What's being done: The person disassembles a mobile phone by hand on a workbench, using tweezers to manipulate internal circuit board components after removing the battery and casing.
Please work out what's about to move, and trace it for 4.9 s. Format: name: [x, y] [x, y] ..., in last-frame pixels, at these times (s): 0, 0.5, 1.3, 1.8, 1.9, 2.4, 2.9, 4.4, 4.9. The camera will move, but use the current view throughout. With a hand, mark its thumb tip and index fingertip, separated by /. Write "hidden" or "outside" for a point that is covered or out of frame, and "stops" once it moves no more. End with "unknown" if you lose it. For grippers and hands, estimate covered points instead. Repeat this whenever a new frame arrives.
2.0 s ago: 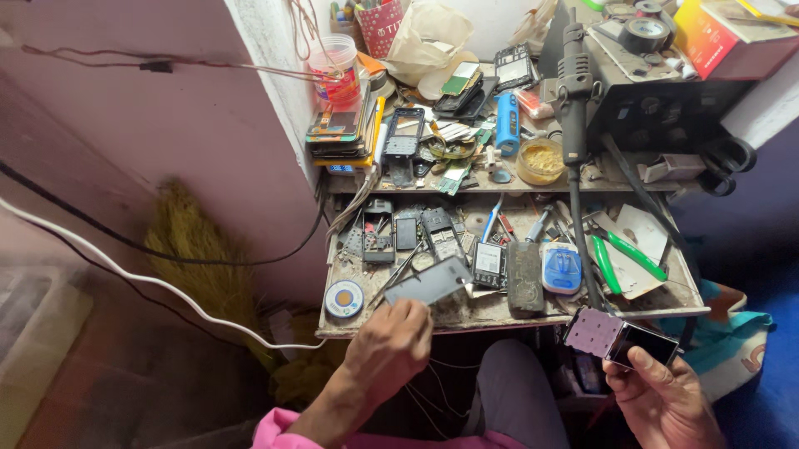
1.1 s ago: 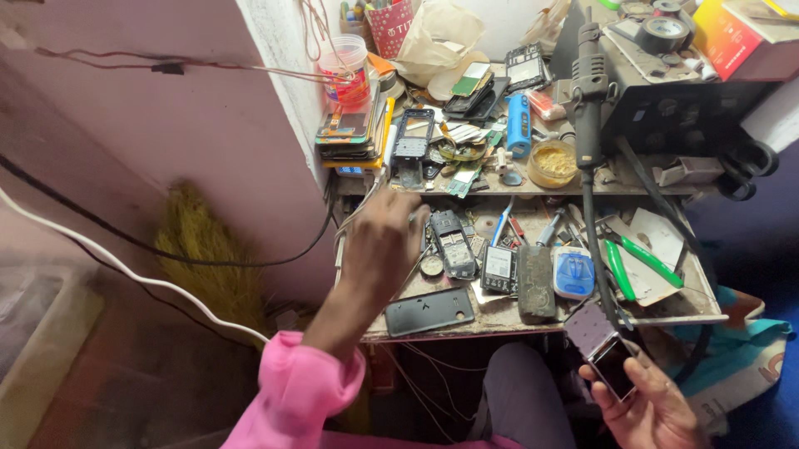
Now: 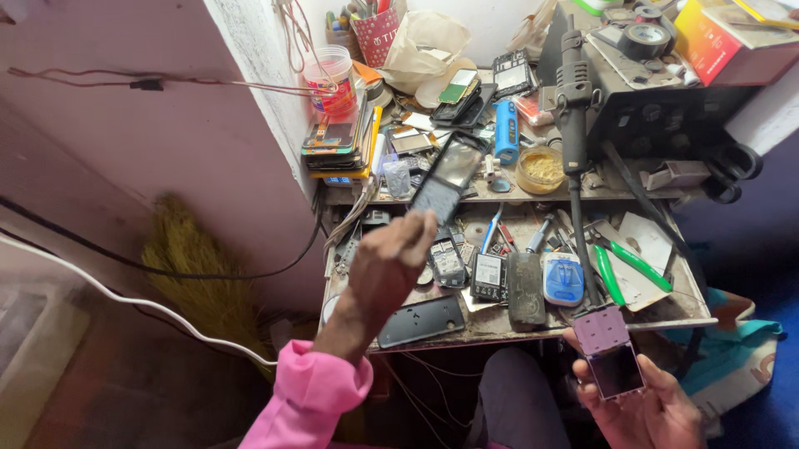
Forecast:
phone circuit board with screen: [608, 352] [630, 360] [628, 345] [551, 330] [549, 334] [505, 348] [514, 345] [525, 386] [515, 403]
phone front housing with keypad: [447, 181] [482, 226] [487, 370] [485, 387] [484, 388] [469, 397] [453, 400] [390, 435] [400, 424]
left hand: [424, 232]/[427, 213] [462, 255]/[464, 248] [436, 404]/[454, 382] [436, 408]/[441, 385] [439, 414]/[436, 385] [446, 407]/[417, 338] [440, 435]/[424, 365] outside/[361, 396] outside/[372, 386]
right hand: [649, 359]/[595, 335] [671, 368]/[616, 342] [653, 369]/[611, 329] [567, 352]/[539, 324] [563, 356]/[534, 328] [510, 373]/[492, 345] [547, 357]/[511, 333] [527, 403]/[534, 381] [521, 419]/[525, 391]

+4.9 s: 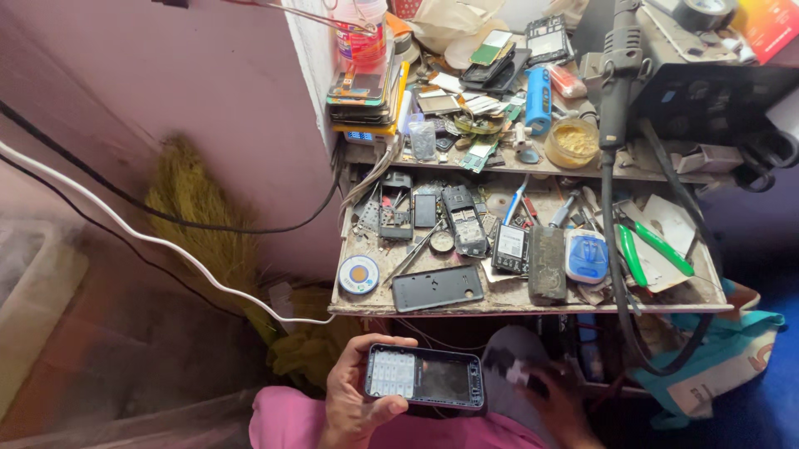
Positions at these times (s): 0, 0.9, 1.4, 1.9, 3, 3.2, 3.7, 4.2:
phone circuit board with screen: [514, 370] [497, 364] [436, 391] [431, 395] [435, 381] [437, 386] [438, 391] [432, 401]
phone front housing with keypad: [424, 377] [446, 385] [434, 391] [431, 395] [435, 381] [437, 386] [438, 391] [432, 401]
left hand: [404, 400]/[392, 340] [437, 418]/[417, 349] [428, 430]/[405, 359] [433, 438]/[410, 360] [380, 390]/[388, 352] [387, 399]/[392, 359] [413, 399]/[405, 370] [423, 406]/[425, 391]
right hand: [518, 386]/[525, 360] [528, 410]/[519, 356] [457, 427]/[462, 358] [458, 433]/[451, 390] [466, 412]/[472, 337] [470, 403]/[466, 340] [464, 395]/[453, 358] [465, 386]/[446, 364]

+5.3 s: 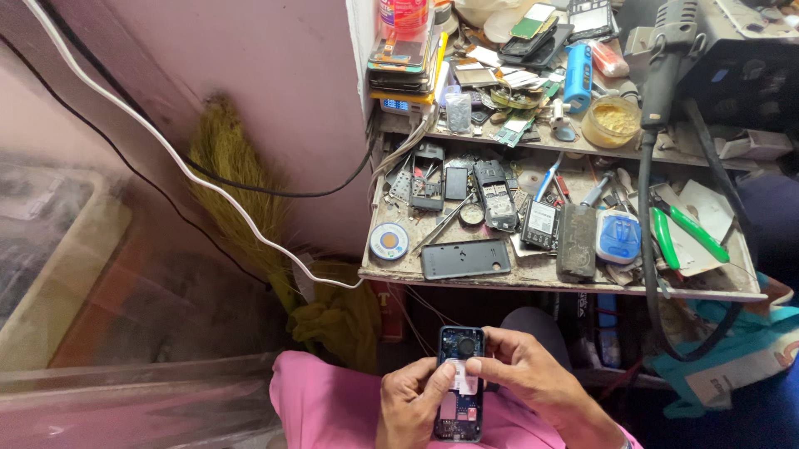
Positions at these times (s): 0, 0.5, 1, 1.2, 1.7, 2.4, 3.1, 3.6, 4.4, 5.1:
phone circuit board with screen: [459, 383] [451, 370] [446, 372] [450, 371] [441, 375] [457, 383] [454, 375] [454, 376] [444, 368] [428, 345]
phone front housing with keypad: [459, 383] [451, 370] [446, 372] [450, 371] [441, 375] [457, 383] [454, 375] [454, 376] [444, 368] [428, 345]
left hand: [451, 366]/[458, 368] [436, 365]/[431, 345] [456, 368]/[453, 363] [457, 370]/[454, 363] [449, 362]/[447, 361] [435, 374]/[438, 353] [437, 362]/[463, 359] [438, 367]/[459, 352] [425, 361]/[447, 338] [391, 340]/[432, 316]
right hand: [470, 364]/[457, 348] [485, 348]/[469, 344] [476, 356]/[463, 359] [475, 356]/[467, 354] [467, 370]/[460, 366] [473, 369]/[464, 365] [474, 355]/[461, 325] [476, 352]/[473, 321] [488, 301]/[485, 289] [458, 205]/[452, 199]

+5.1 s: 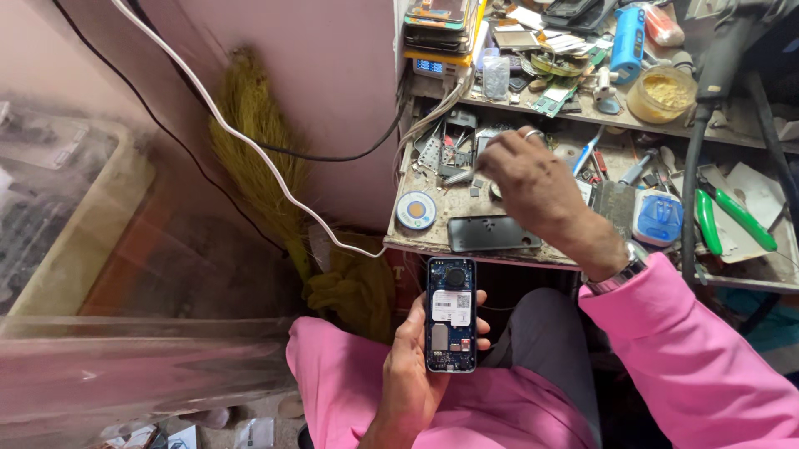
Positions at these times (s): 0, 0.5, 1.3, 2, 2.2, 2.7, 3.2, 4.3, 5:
metal tweezers: [464, 176] [501, 277] [495, 297] [496, 298] [495, 299] [512, 270] [488, 277] [477, 276] [486, 266]
left hand: [413, 307]/[455, 286] [417, 307]/[447, 277] [429, 315]/[444, 279] [424, 313]/[446, 283] [413, 310]/[448, 291] [430, 313]/[463, 295] [432, 312]/[460, 290] [450, 307]/[470, 301] [454, 308]/[466, 312]
right hand: [488, 172]/[483, 165] [526, 287]/[522, 266] [506, 310]/[506, 293] [508, 310]/[508, 294] [513, 310]/[509, 295] [512, 292]/[506, 272] [474, 307]/[473, 274] [466, 302]/[471, 259] [476, 289]/[465, 285]

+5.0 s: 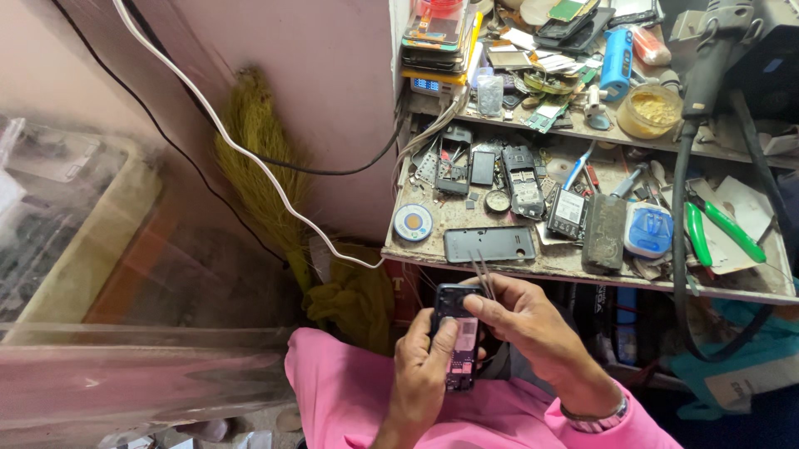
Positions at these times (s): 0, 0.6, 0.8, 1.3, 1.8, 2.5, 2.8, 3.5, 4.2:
phone circuit board with screen: [459, 337] [447, 340] [448, 343] [449, 331] [448, 325] [430, 338] [426, 345] [418, 347] [409, 342]
phone front housing with keypad: [457, 337] [447, 343] [448, 346] [449, 331] [448, 325] [430, 338] [426, 345] [418, 347] [409, 342]
metal tweezers: [483, 279] [474, 279] [472, 282] [480, 276] [478, 290] [577, 238] [619, 179] [626, 194] [626, 194]
black phone inner frame: [454, 160] [454, 160] [454, 160] [454, 160] [454, 160] [454, 160] [454, 160] [452, 157] [478, 168]
left hand: [452, 320]/[464, 324] [465, 331]/[454, 325] [464, 332]/[455, 328] [453, 326]/[449, 325] [444, 318]/[453, 319] [428, 324]/[430, 317] [424, 324]/[427, 320] [418, 322]/[422, 318] [408, 318]/[412, 306]
right hand: [473, 302]/[463, 298] [466, 309]/[451, 301] [466, 316]/[451, 305] [469, 311]/[457, 300] [462, 317]/[455, 313] [565, 252]/[567, 225] [619, 193]/[629, 183] [453, 198]/[458, 180] [481, 219]/[481, 210]

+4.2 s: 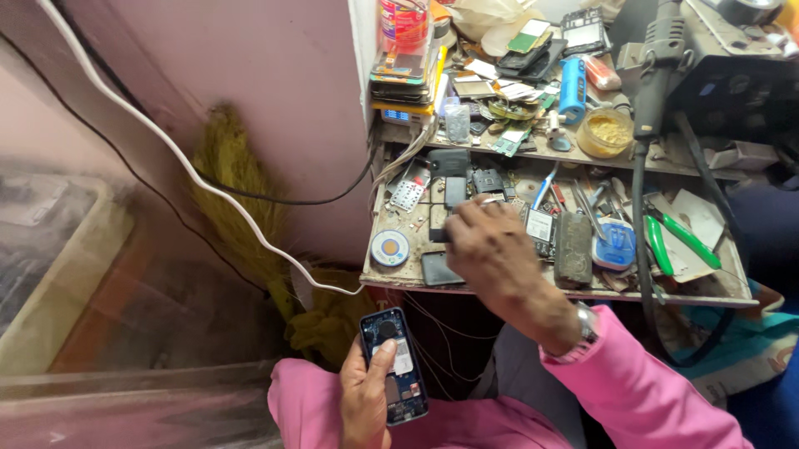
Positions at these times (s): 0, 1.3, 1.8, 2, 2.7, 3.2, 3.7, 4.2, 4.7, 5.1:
phone circuit board with screen: [393, 367] [432, 369] [446, 384] [447, 383] [442, 382] [421, 362] [409, 352] [419, 358] stops
phone front housing with keypad: [393, 367] [429, 369] [442, 381] [443, 383] [440, 382] [421, 366] [407, 355] [419, 358] stops
black phone inner frame: [447, 196] [424, 368] [440, 379] [441, 381] [440, 383] [421, 368] [405, 357] [434, 360] [508, 320] [456, 351]
left hand: [391, 342]/[395, 330] [415, 344]/[434, 328] [432, 356]/[441, 348] [432, 359]/[438, 349] [429, 352]/[433, 333] [423, 357]/[407, 316] [382, 339]/[401, 308] [378, 335]/[403, 300] [417, 333]/[421, 323] [379, 335]/[421, 311]
right hand: [457, 241]/[455, 233] [452, 366]/[452, 331] [455, 360]/[444, 348] [453, 361]/[442, 349] [450, 367]/[440, 321] [447, 373]/[453, 352] [437, 416]/[431, 372] [474, 418]/[468, 385] [574, 352]/[542, 331] [490, 409]/[485, 383]

